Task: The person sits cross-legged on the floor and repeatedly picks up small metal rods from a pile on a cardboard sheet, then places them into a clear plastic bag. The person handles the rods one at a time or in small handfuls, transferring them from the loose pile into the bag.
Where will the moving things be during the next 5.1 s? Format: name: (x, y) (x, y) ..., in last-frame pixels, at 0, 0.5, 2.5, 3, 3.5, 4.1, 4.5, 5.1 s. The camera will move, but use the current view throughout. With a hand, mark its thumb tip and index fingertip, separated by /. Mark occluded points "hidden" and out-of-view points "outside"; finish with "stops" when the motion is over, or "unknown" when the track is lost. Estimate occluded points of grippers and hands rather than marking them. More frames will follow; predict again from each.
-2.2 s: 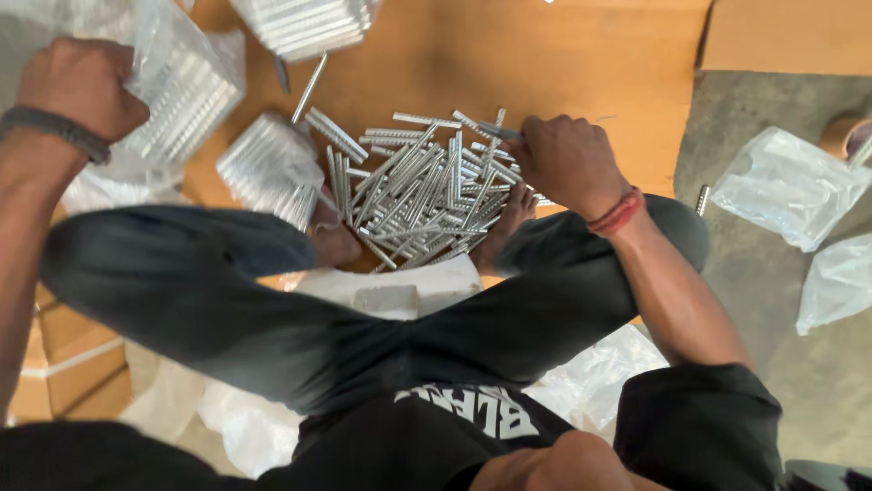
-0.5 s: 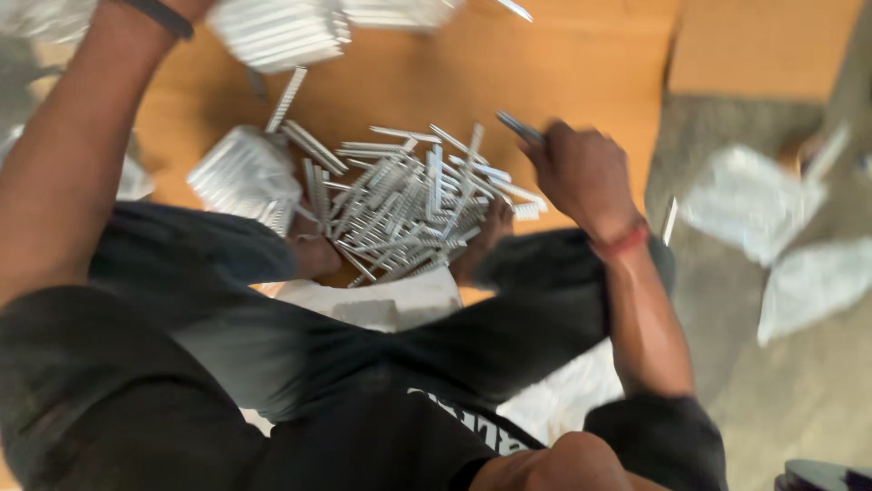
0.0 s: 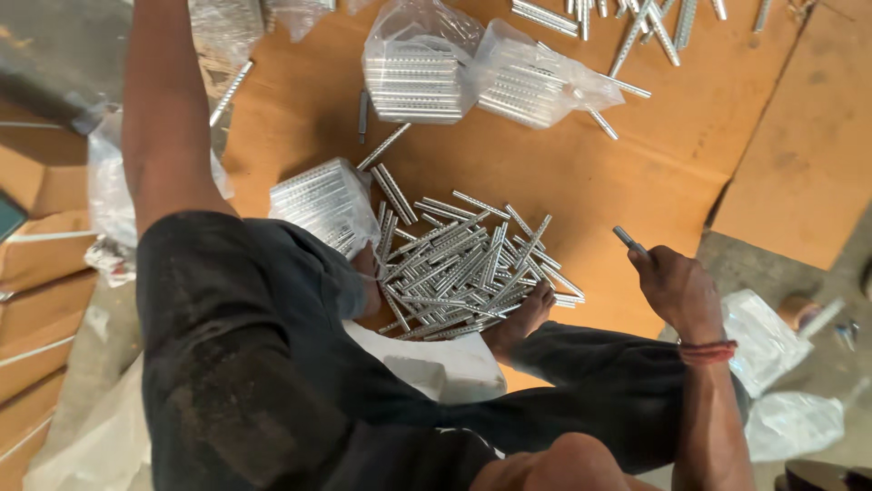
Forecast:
grey metal gauge tool: (634, 245) (606, 265) (789, 316) (764, 305) (725, 299) (682, 293) (689, 312) (690, 316)
full clear bag of metal rods: (226, 27) (221, 103) hidden hidden hidden hidden hidden hidden
left hand: (165, 23)/(168, 27) (144, 26)/(153, 32) unknown
right hand: (634, 255)/(652, 272) (603, 269)/(629, 283) (781, 319)/(784, 338) (755, 313)/(761, 332) (745, 324)/(753, 336) (681, 299)/(700, 324) (686, 322)/(705, 343) (686, 322)/(702, 343)

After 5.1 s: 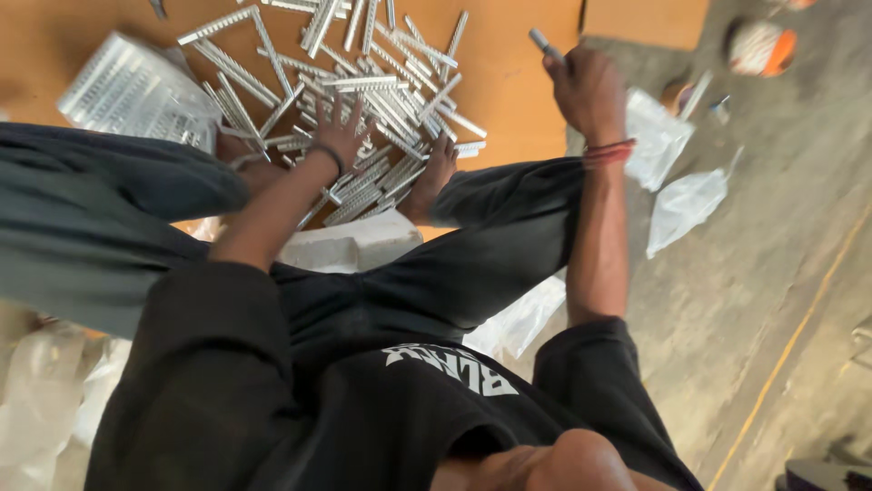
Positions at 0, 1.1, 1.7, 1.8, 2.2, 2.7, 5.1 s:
grey metal gauge tool: (549, 49) (486, 70) (557, 190) (562, 198) (572, 220) (580, 306) (181, 134)
pile of loose metal rods: (357, 116) (335, 77) (334, 77) (325, 80) (338, 92) (321, 110) (329, 77)
left hand: (362, 178)/(378, 118) (350, 197)/(352, 163) (364, 188)/(360, 167) (364, 189)/(359, 167) (339, 197)/(334, 173) (320, 179)/(314, 164) unknown
right hand: (546, 56)/(568, 78) (489, 86)/(509, 105) (551, 209)/(543, 215) (554, 214)/(544, 219) (571, 243)/(548, 243) (585, 311)/(564, 307) (151, 102)/(166, 99)

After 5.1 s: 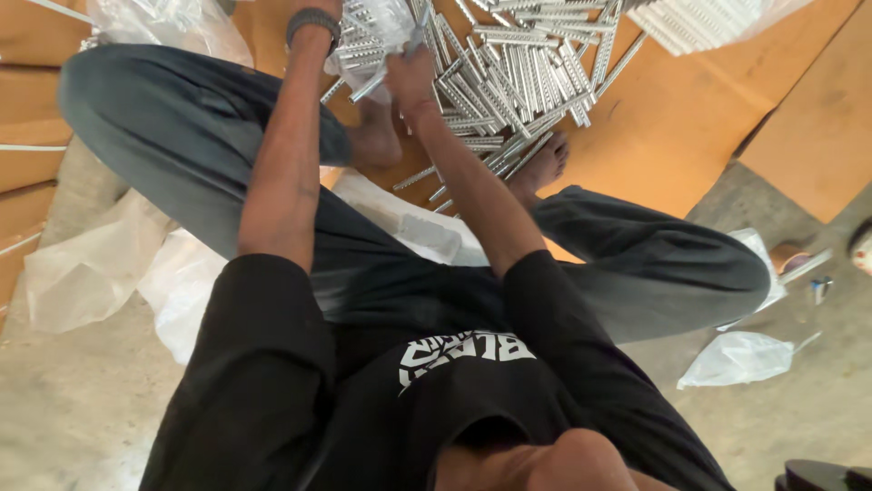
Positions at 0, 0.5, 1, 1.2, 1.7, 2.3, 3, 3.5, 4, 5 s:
grey metal gauge tool: (381, 76) hidden hidden hidden (627, 93) (597, 124) (565, 142) (550, 133) (560, 137) (597, 99)
open clear bag of metal rods: (373, 41) (350, 34) (359, 32) (357, 16) stops
perforated metal rod: hidden hidden hidden hidden hidden (526, 41) outside (525, 5) (539, 35) hidden
right hand: (378, 40)/(388, 42) outside/(406, 4) outside outside (623, 77)/(607, 96) (590, 137)/(582, 139) (569, 152)/(546, 163) (557, 149)/(545, 174) (561, 147)/(550, 167) (593, 108)/(581, 131)

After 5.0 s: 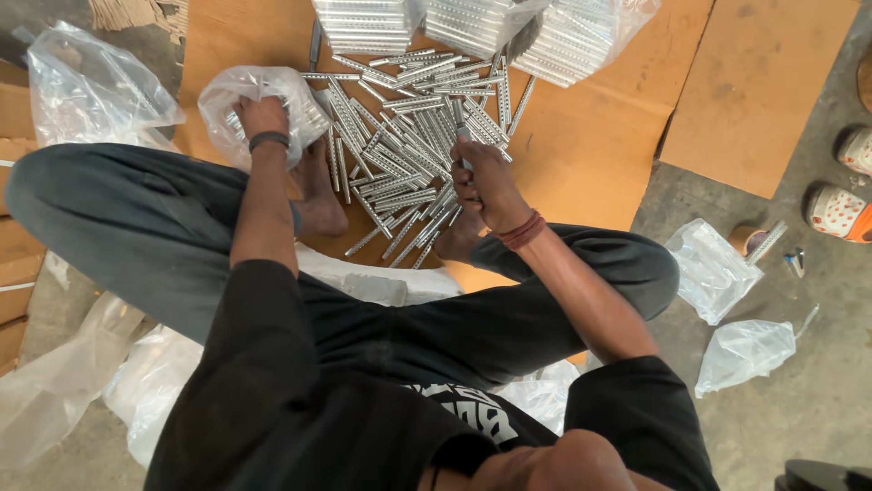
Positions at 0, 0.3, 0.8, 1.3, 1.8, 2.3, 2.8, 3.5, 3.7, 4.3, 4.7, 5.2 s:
grey metal gauge tool: (462, 132) (447, 136) (444, 146) (420, 162) (420, 167) (442, 193) (476, 143) (440, 158) (443, 159) (440, 166) (436, 171) (423, 190)
perforated metal rod: hidden (271, 101) (343, 67) (345, 97) (353, 79) hidden hidden hidden hidden hidden hidden hidden
perforated metal rod: hidden hidden hidden hidden hidden hidden hidden (257, 99) (250, 105) (362, 138) (379, 137) (390, 167)
left hand: (275, 98)/(271, 98) (282, 117)/(268, 103) (337, 56)/(354, 62) (318, 76)/(339, 80) (351, 78)/(369, 82) (367, 51)/(390, 59) (285, 90)/(272, 88) (274, 109)/(265, 98) (260, 101)/(251, 96) (376, 140)/(361, 142) (379, 134)/(383, 127) (386, 158)/(383, 159)
right hand: (461, 140)/(459, 161) (449, 146)/(451, 167) (440, 164)/(446, 187) (420, 175)/(434, 192) (413, 175)/(426, 191) (454, 173)/(461, 182) (476, 152)/(475, 176) (438, 164)/(442, 190) (439, 167)/(445, 191) (441, 179)/(453, 200) (436, 184)/(454, 195) (421, 203)/(442, 213)

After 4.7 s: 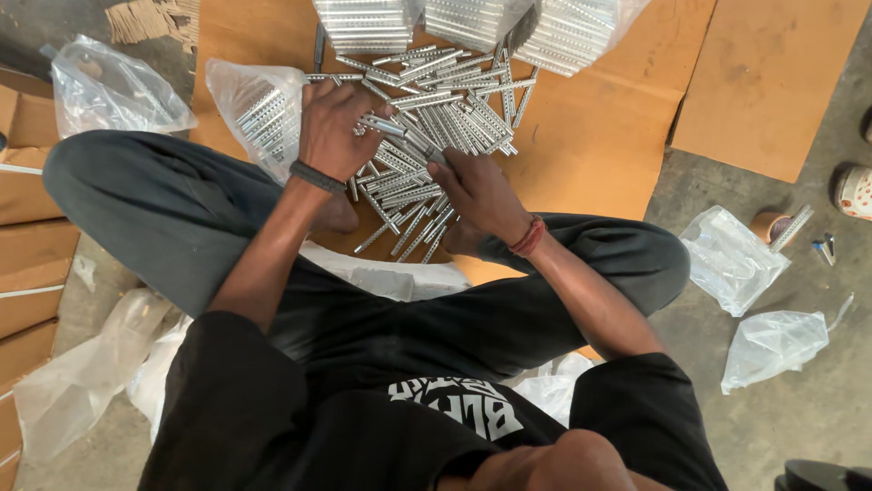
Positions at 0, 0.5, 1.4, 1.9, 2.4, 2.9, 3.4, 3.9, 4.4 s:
grey metal gauge tool: (433, 154) (423, 176) (446, 156) (398, 237) (467, 128) (440, 142) (425, 164) (414, 178) (409, 199)
perforated metal rod: (377, 124) (391, 155) (415, 105) (298, 53) hidden hidden hidden hidden hidden
perforated metal rod: hidden hidden hidden hidden hidden hidden (415, 117) (391, 106) (333, 61)
left hand: (377, 122)/(381, 114) (387, 147)/(384, 147) (407, 106)/(408, 92) (281, 26)/(321, 35) (264, 91)/(257, 89) (279, 114)/(263, 102) (351, 104)/(366, 102) (321, 98)/(333, 95) (302, 77)/(325, 84)
right hand: (433, 167)/(453, 178) (422, 188)/(443, 199) (444, 167)/(454, 184) (415, 213)/(412, 224) (469, 135)/(464, 162) (437, 154)/(443, 180) (429, 185)/(424, 198) (410, 186)/(423, 204) (413, 209)/(429, 218)

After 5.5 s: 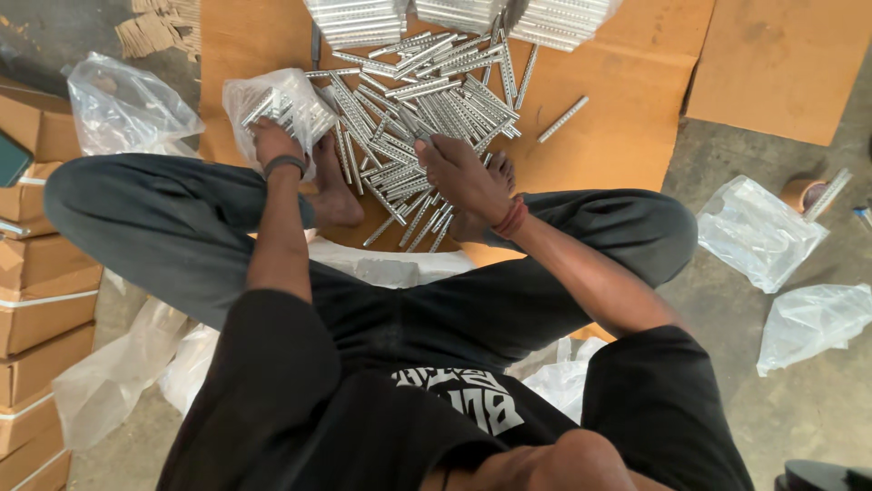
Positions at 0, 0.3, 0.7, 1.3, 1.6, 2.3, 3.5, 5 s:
grey metal gauge tool: (418, 134) (420, 135) (418, 143) (439, 157) (466, 106) (352, 142) (342, 205) (433, 89)
perforated metal rod: (563, 119) (563, 119) (563, 119) (563, 119) (563, 119) (563, 119) (677, 185) (343, 62)
perforated metal rod: (259, 108) (294, 78) (361, 111) (356, 121) hidden hidden hidden hidden
left hand: (275, 118)/(265, 110) (300, 81)/(283, 77) (382, 95)/(346, 113) (365, 131)/(371, 116) (371, 107)/(387, 78) (271, 133)/(257, 128) (337, 154)/(344, 173) (392, 80)/(389, 66)
right hand: (419, 144)/(429, 170) (418, 148)/(432, 171) (416, 154)/(431, 172) (447, 191)/(446, 173) (459, 116)/(480, 131) (410, 178)/(419, 184) (643, 204)/(646, 206) (440, 109)/(446, 128)

